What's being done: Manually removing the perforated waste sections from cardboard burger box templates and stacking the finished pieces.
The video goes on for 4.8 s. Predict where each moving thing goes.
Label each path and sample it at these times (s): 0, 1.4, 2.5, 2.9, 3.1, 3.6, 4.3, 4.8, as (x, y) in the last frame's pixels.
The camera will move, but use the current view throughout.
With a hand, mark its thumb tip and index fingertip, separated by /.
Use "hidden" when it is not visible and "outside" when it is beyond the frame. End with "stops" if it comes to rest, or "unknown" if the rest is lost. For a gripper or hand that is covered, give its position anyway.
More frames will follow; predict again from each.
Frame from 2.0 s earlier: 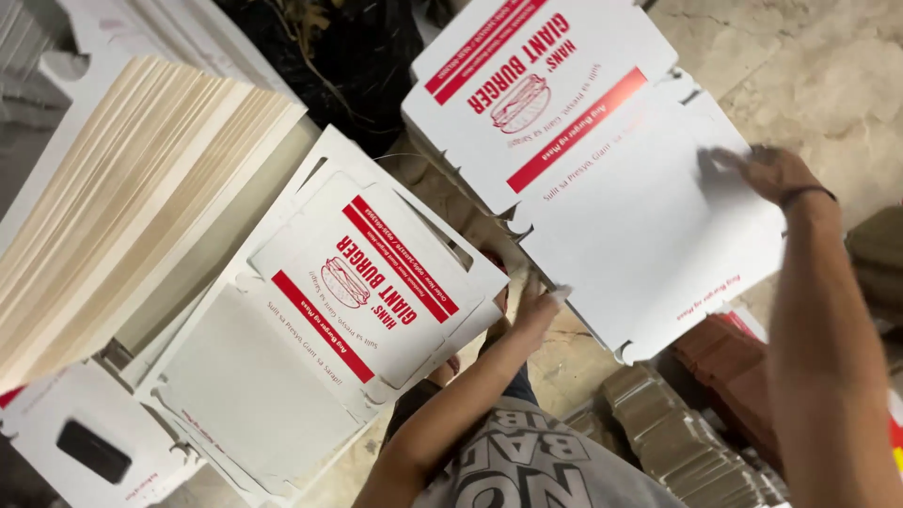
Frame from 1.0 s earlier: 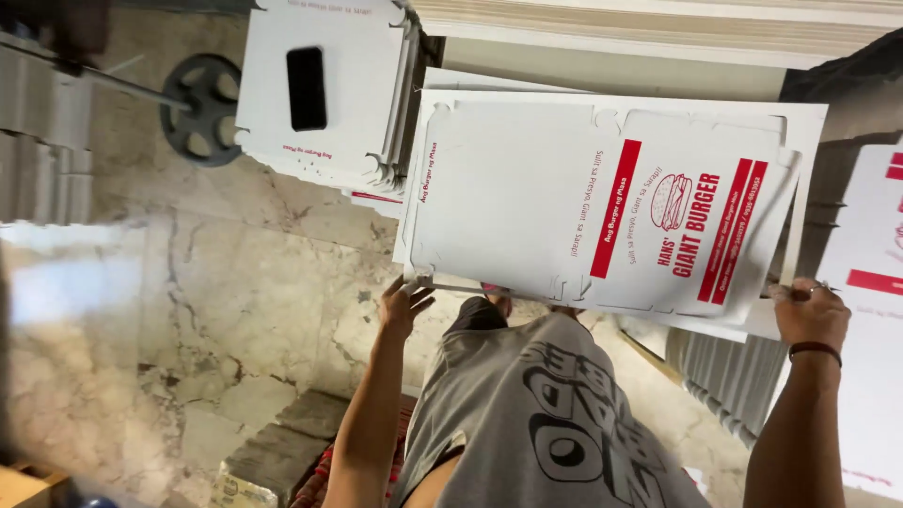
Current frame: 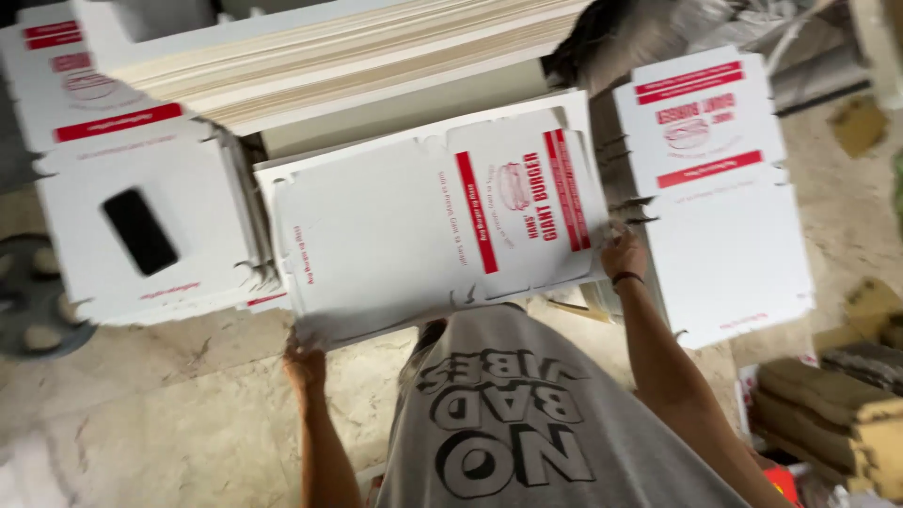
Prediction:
bunch of white printed burger box sheets with waste borders: (437, 223) (446, 209) (445, 224) (431, 221) (426, 218) (418, 226) (432, 216) (440, 208)
left hand: (294, 326)/(287, 323) (244, 164)/(255, 147) (280, 170)/(274, 161) (287, 173)/(271, 154) (280, 174)/(267, 153) (283, 248)/(246, 239) (313, 311)/(282, 303) (347, 298)/(331, 294)
right hand: (610, 241)/(610, 225) (608, 233)/(612, 229) (614, 243)/(612, 237) (593, 234)/(606, 230) (593, 234)/(604, 228) (592, 233)/(598, 225) (595, 219)/(613, 218) (602, 205)/(608, 206)

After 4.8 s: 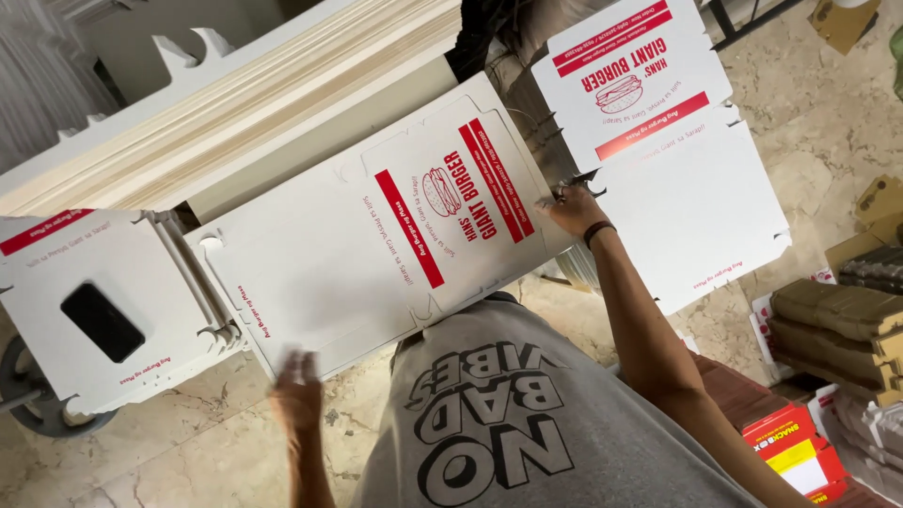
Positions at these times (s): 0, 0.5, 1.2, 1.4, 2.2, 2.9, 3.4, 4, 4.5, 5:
bunch of white printed burger box sheets with waste borders: (384, 237) (386, 242) (390, 235) (397, 232) (379, 249) (383, 280) (389, 267) (390, 264) (383, 262) (370, 269)
left hand: (308, 349)/(295, 347) (416, 332)/(449, 324) (392, 312)/(410, 305) (382, 310)/(399, 301) (224, 397)/(220, 378) (286, 423)/(265, 412) (377, 309)/(340, 284) (521, 250)/(475, 203) (435, 169)/(416, 134) (457, 217)/(466, 177)
right hand: (536, 205)/(548, 202) (533, 199)/(548, 209) (636, 217)/(623, 214) (562, 279)/(527, 271) (539, 214)/(539, 197) (542, 277)/(535, 272) (554, 258)/(547, 257) (532, 274)/(528, 293) (537, 214)/(549, 229) (492, 176)/(523, 187)

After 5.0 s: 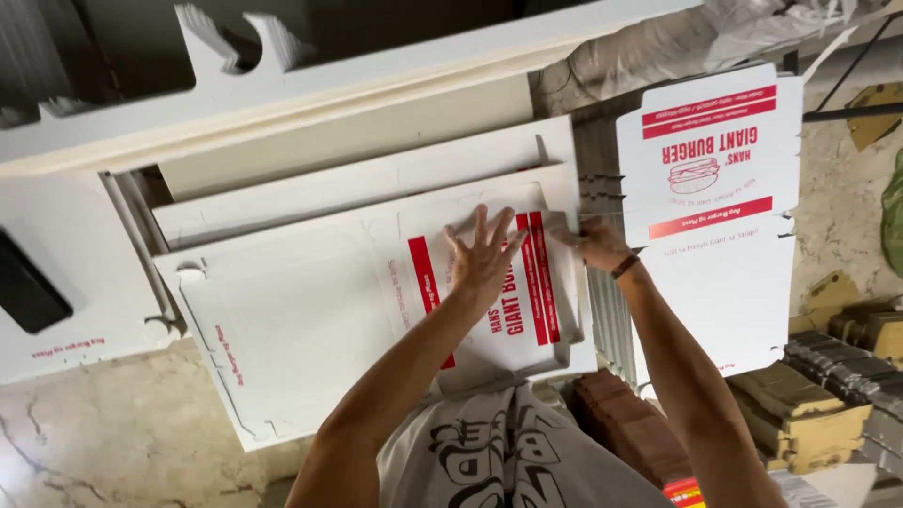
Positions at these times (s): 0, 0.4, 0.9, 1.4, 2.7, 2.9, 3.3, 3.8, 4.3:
bunch of white printed burger box sheets with waste borders: (384, 303) (386, 305) (385, 308) (382, 312) (417, 311) (408, 308) (394, 300) (415, 291) (423, 297)
left hand: (497, 273)/(520, 232) (479, 274)/(512, 230) (482, 272)/(505, 234) (544, 132)/(560, 125) (442, 314)/(452, 254) (437, 308)/(449, 255) (403, 326)/(434, 303) (438, 385)/(477, 358) (438, 376)/(481, 354)
right hand: (545, 232)/(574, 255) (572, 178)/(568, 181) (563, 193)/(568, 188) (556, 196)/(562, 189) (536, 208)/(548, 182) (541, 201)/(543, 173) (552, 364)/(537, 397) (459, 378)/(460, 391) (451, 379)/(443, 405)

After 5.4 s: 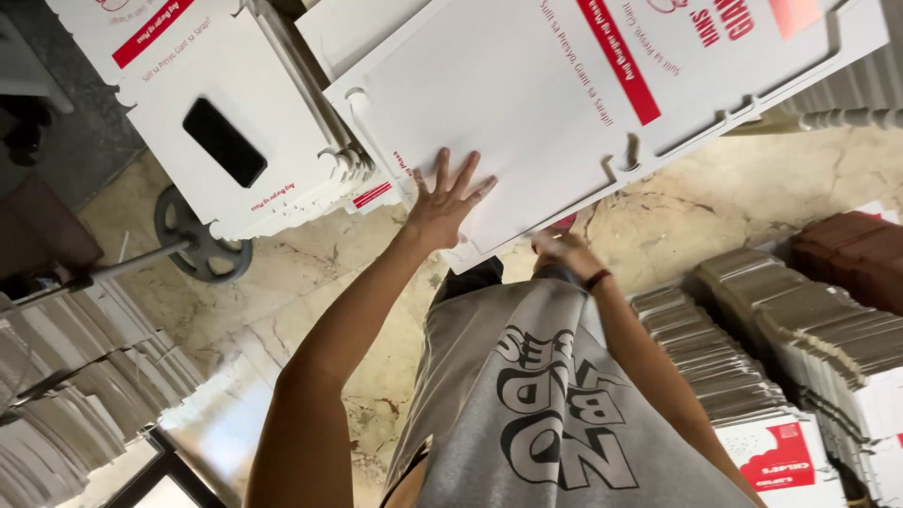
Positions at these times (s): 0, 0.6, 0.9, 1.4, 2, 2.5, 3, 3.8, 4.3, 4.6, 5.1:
bunch of white printed burger box sheets with waste borders: (586, 82) (569, 92) (568, 94) (582, 58) (557, 110) outside (411, 26) (533, 47) (534, 26) (525, 35) (530, 40)
left hand: (460, 240)/(491, 181) (443, 217)/(494, 179) (443, 208)/(490, 177) (456, 100)/(460, 30) outside (285, 6)/outside (308, 231)/(321, 180) (490, 211)/(482, 213) (433, 240)/(401, 271) (430, 233)/(401, 241) (388, 237)/(382, 235)
right hand: (521, 262)/(531, 249) (457, 255)/(461, 287) (453, 257)/(459, 281) (471, 250)/(471, 256) (504, 272)/(496, 263) (633, 268)/(626, 285) outside outside outside outside outside

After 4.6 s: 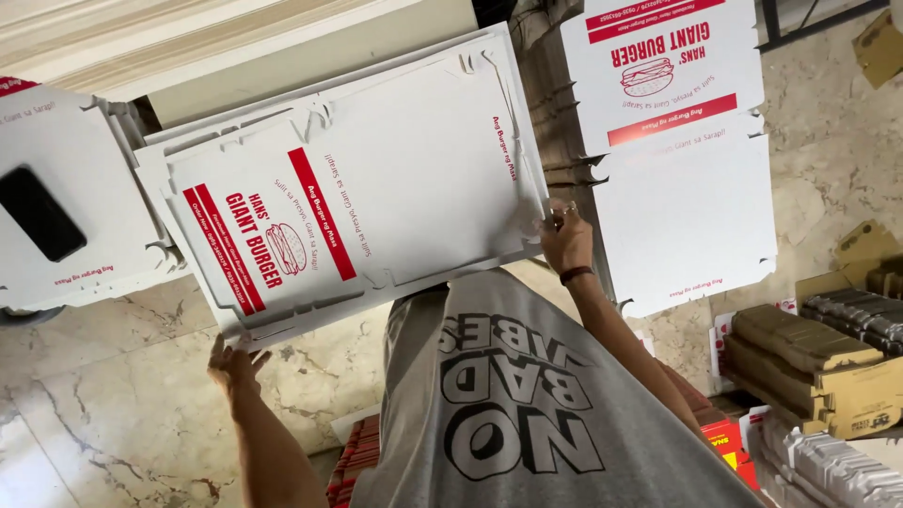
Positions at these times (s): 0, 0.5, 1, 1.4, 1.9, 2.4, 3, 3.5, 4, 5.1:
left hand: (245, 334)/(217, 336) (201, 332)/(200, 325) (149, 214)/(125, 183) (153, 163)/(156, 140) (170, 167)/(169, 156) (256, 165)/(220, 131) (484, 204)/(492, 157) (507, 224)/(520, 179) (495, 220)/(514, 187) (511, 218)/(515, 176)
right hand: (537, 224)/(548, 209) (554, 215)/(553, 210) (552, 209)/(558, 210) (549, 212)/(552, 208) (539, 220)/(537, 209) (537, 181)/(536, 164) (536, 139)/(529, 151) (531, 210)/(545, 212) (531, 226)/(547, 229) (527, 212)/(539, 224)

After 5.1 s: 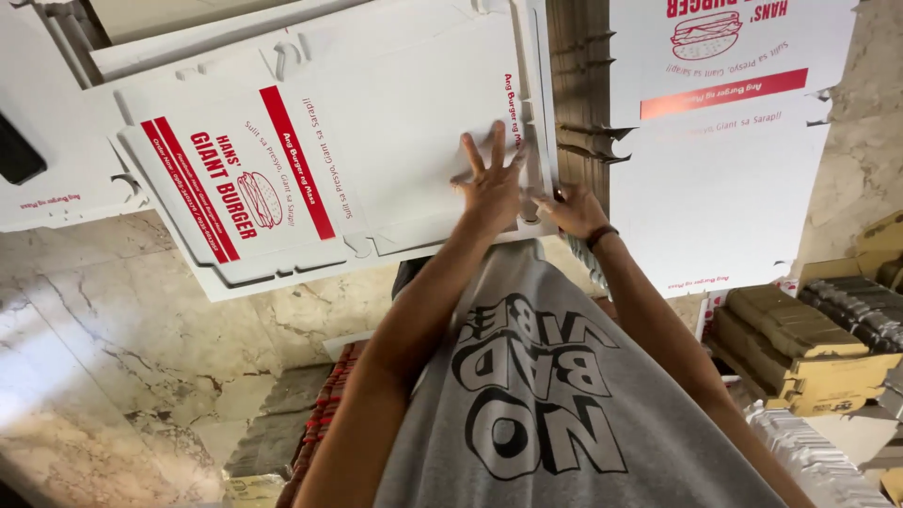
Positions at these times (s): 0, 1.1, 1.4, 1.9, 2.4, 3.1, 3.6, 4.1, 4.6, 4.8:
bunch of white printed burger box sheets with waste borders: (322, 148) (321, 141) (325, 140) (334, 140) (331, 140) (333, 150) (338, 153) (364, 163) (360, 151) (347, 153)
left hand: (514, 195)/(525, 146) (471, 197)/(511, 151) (476, 194)/(518, 150) (475, 195)/(519, 153) (476, 196)/(519, 156) (481, 195)/(520, 157) (417, 210)/(452, 185) (352, 249)/(376, 193) (358, 229)/(384, 183) (352, 225)/(380, 183)
right hand: (533, 190)/(545, 201) (518, 209)/(510, 236) (518, 205)/(516, 230) (531, 208)/(520, 224) (514, 200)/(512, 215) (530, 216)/(529, 210) (539, 222)/(523, 235) (391, 252)/(408, 249) (398, 243)/(408, 246) (370, 250)/(397, 254)

